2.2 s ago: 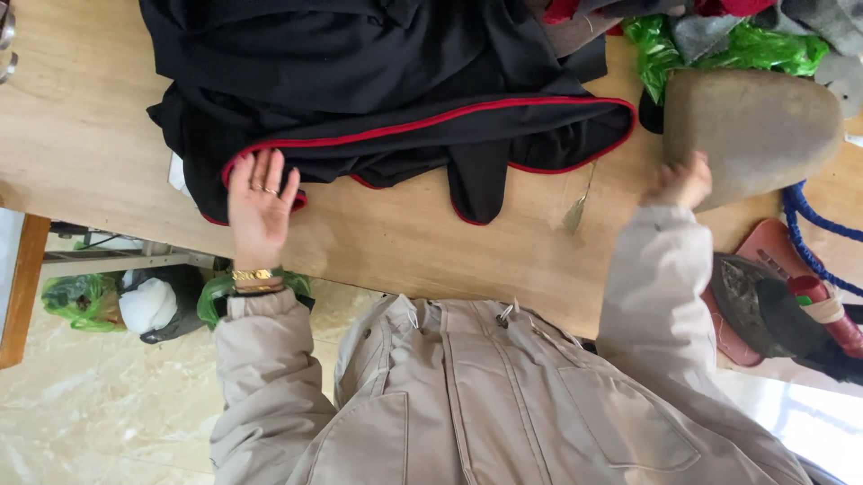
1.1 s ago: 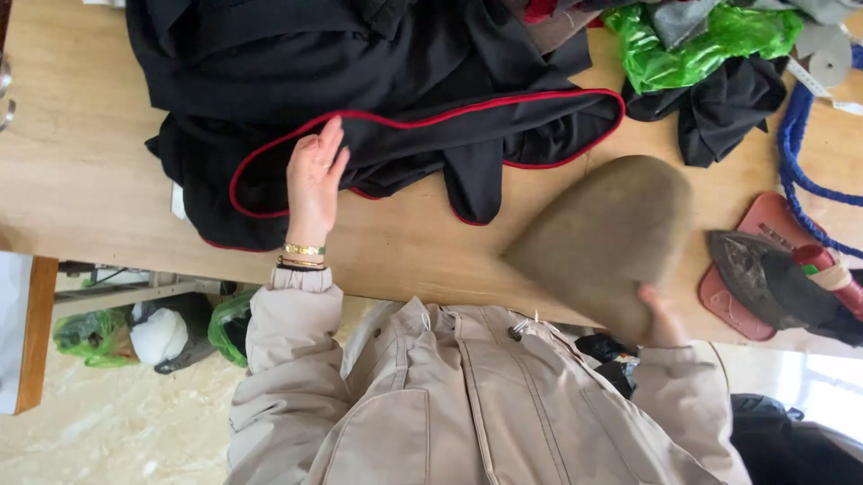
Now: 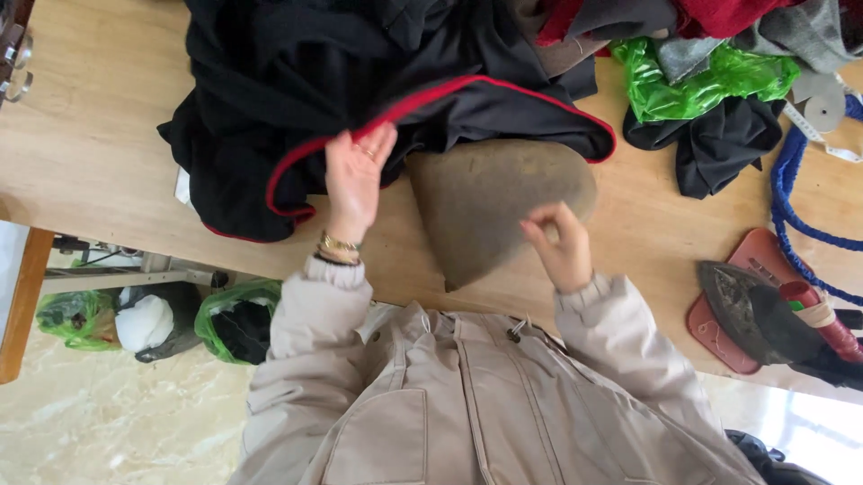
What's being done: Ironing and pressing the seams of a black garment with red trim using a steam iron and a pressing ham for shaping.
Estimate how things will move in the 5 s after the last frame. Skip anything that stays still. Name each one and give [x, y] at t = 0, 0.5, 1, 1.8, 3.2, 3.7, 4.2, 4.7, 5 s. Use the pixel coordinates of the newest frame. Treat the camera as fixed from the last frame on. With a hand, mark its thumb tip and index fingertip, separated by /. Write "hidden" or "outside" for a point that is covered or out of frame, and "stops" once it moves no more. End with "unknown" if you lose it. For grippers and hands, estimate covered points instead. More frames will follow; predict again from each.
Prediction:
black garment with red trim: [371, 88] [365, 100] [374, 91] [398, 91] [378, 61] [403, 54] [425, 48] [421, 109] [426, 111]
left hand: [348, 130]/[363, 129] [392, 163]/[432, 149] [390, 152]/[424, 135] [472, 218]/[451, 179] [404, 132]/[408, 103] unknown
right hand: [524, 223]/[532, 217] [441, 156]/[449, 147] [566, 133]/[562, 139] [479, 225]/[481, 220] unknown

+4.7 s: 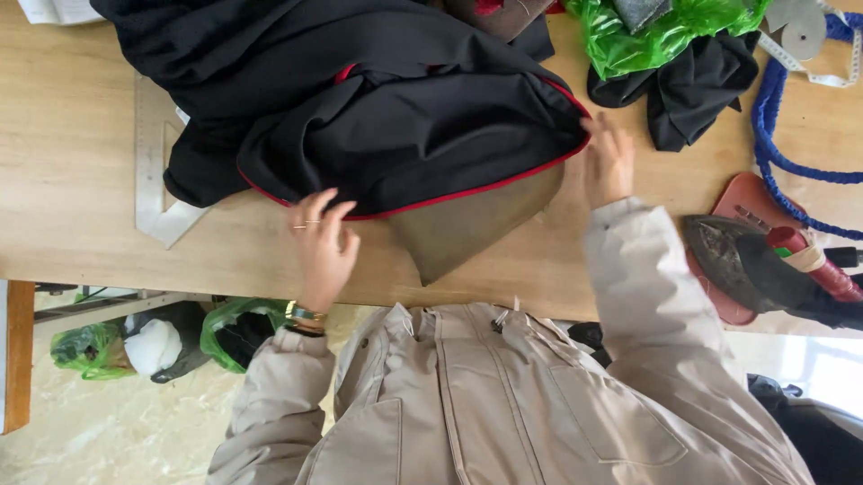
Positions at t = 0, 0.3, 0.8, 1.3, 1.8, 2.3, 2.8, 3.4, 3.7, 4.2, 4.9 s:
black garment with red trim: [364, 94] [364, 97] [360, 93] [355, 96] [349, 101] stops
steam iron with red handle and blue hose: [775, 272] [775, 272] [776, 257] [505, 172] [404, 167] [497, 166] [550, 185] [497, 173] [461, 169] [416, 174] [421, 185]
left hand: [352, 225]/[357, 202] [441, 238]/[435, 195] [367, 228]/[377, 222] [350, 211]/[354, 221] [345, 220]/[348, 228] [482, 195]/[449, 157] [468, 210]/[433, 175] [369, 225]/[358, 222] [364, 231]/[370, 219] [328, 218]/[336, 212] [330, 222]/[332, 220]
right hand: [582, 149]/[577, 122] [584, 166]/[593, 137] [765, 249]/[790, 242] [518, 187]/[552, 162] [440, 202]/[468, 170] [537, 190]/[508, 132] [541, 210]/[532, 150] [464, 194]/[495, 165] [500, 182]/[538, 146] [416, 209]/[436, 171] [398, 215]/[421, 178]

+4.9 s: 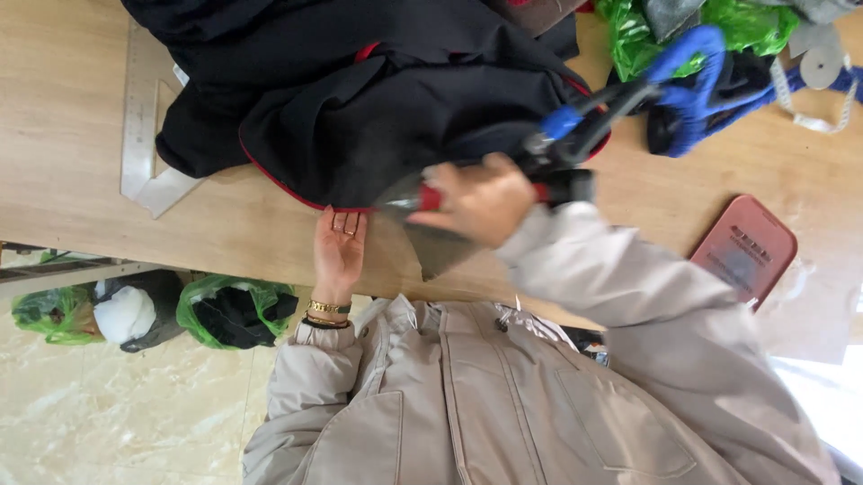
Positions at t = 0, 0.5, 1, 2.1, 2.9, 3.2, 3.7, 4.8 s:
black garment with red trim: [364, 88] [366, 87] [362, 87] [370, 86] [367, 91] [399, 94] [401, 95] [407, 99]
steam iron with red handle and blue hose: [469, 199] [571, 176] [488, 204] [715, 261] [784, 282] stops
left hand: [331, 208]/[334, 206] [330, 206]/[334, 203] [326, 206]/[331, 204] [350, 200]/[358, 190] [328, 202]/[333, 200] [365, 203]/[369, 200] [350, 200]/[356, 204] [372, 194]/[373, 193]
right hand: [412, 213]/[440, 177] [522, 177]/[557, 146] [432, 214]/[458, 177] [700, 238]/[710, 222] [584, 137]/[580, 142] [696, 104]/[699, 106] [585, 183]/[588, 161] [529, 215]/[562, 149]

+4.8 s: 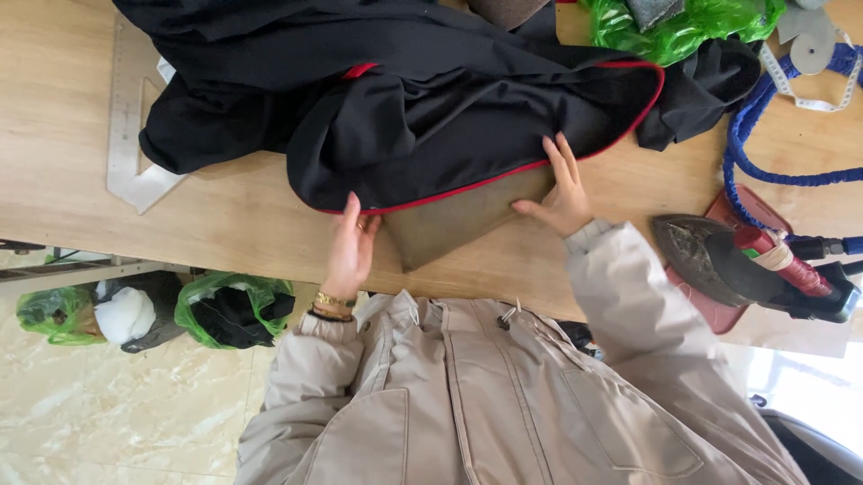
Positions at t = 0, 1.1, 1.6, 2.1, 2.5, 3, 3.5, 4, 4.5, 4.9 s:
steam iron with red handle and blue hose: [752, 265] [664, 242] [407, 195] [487, 191] [386, 192] [479, 177] [425, 195] [520, 184] [645, 259] [738, 295]
left hand: [351, 187]/[354, 186] [335, 196]/[330, 198] [323, 194]/[324, 204] [321, 191]/[323, 204] [312, 192]/[318, 202] [311, 192]/[318, 202] [310, 189]/[318, 197] [309, 187]/[316, 194] [318, 184]/[327, 190] [327, 187]/[331, 187]
right hand: [512, 208]/[544, 141] [669, 233]/[695, 215] [417, 211]/[445, 173] [533, 195]/[566, 161] [393, 211]/[421, 173] [529, 192]/[557, 153] [385, 210]/[417, 179] [524, 186]/[559, 151] [666, 218]/[674, 219] [752, 239]/[757, 251]

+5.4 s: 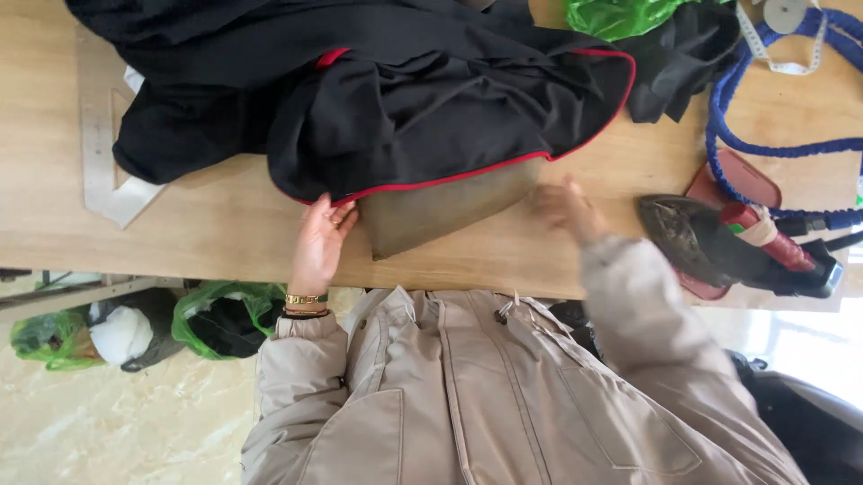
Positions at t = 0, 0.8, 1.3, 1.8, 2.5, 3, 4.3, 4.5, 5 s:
black garment with red trim: [348, 84] [361, 83] [395, 8] [390, 29] [390, 69] [382, 75] [374, 67] [374, 69] [366, 64]
steam iron with red handle and blue hose: [739, 245] [739, 245] [739, 245] [739, 245] [739, 245] [739, 245] [685, 204] [584, 152] [392, 128]
left hand: [328, 199]/[333, 196] [322, 183]/[334, 177] outside [264, 77]/[299, 90] [347, 176]/[340, 181] [346, 174]/[342, 180] [339, 172]/[336, 179] [335, 169]/[337, 177] [315, 159]/[325, 175]
right hand: [580, 179]/[564, 183] [592, 126]/[580, 138] outside outside [576, 113]/[584, 112] [591, 139]/[604, 136] [668, 203]/[695, 166] [572, 178]/[598, 139] [410, 177]/[431, 137]

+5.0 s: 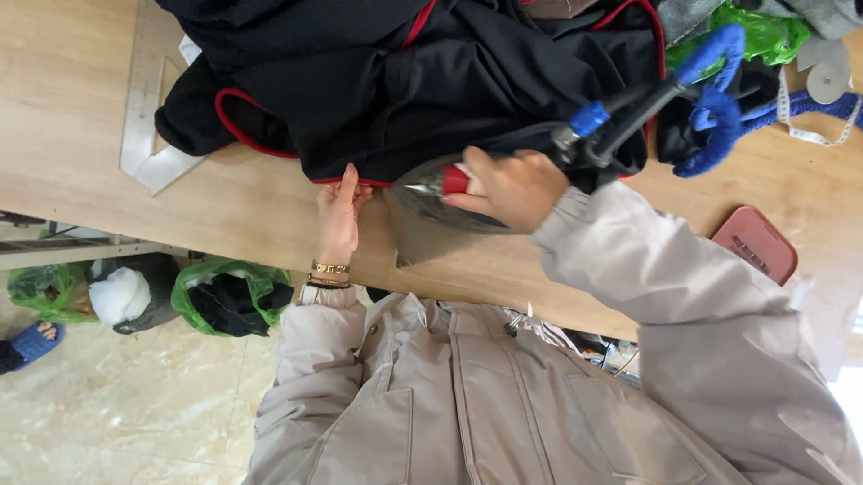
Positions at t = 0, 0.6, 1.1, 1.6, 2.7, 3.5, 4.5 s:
steam iron with red handle and blue hose: [485, 186] [507, 197] [524, 187] [464, 178] [628, 238] [763, 301] [763, 301]
left hand: [352, 165]/[359, 181] [346, 163]/[357, 182] [335, 165]/[341, 184] [325, 163]/[334, 182] [327, 162]/[338, 165] [331, 165]/[351, 170] [297, 175]/[324, 161]
right hand: [450, 201]/[477, 167] [483, 217]/[508, 171] [499, 197]/[528, 163] [426, 204]/[447, 159] [628, 246]/[642, 217] [636, 209]/[626, 217] [585, 140]/[604, 127]

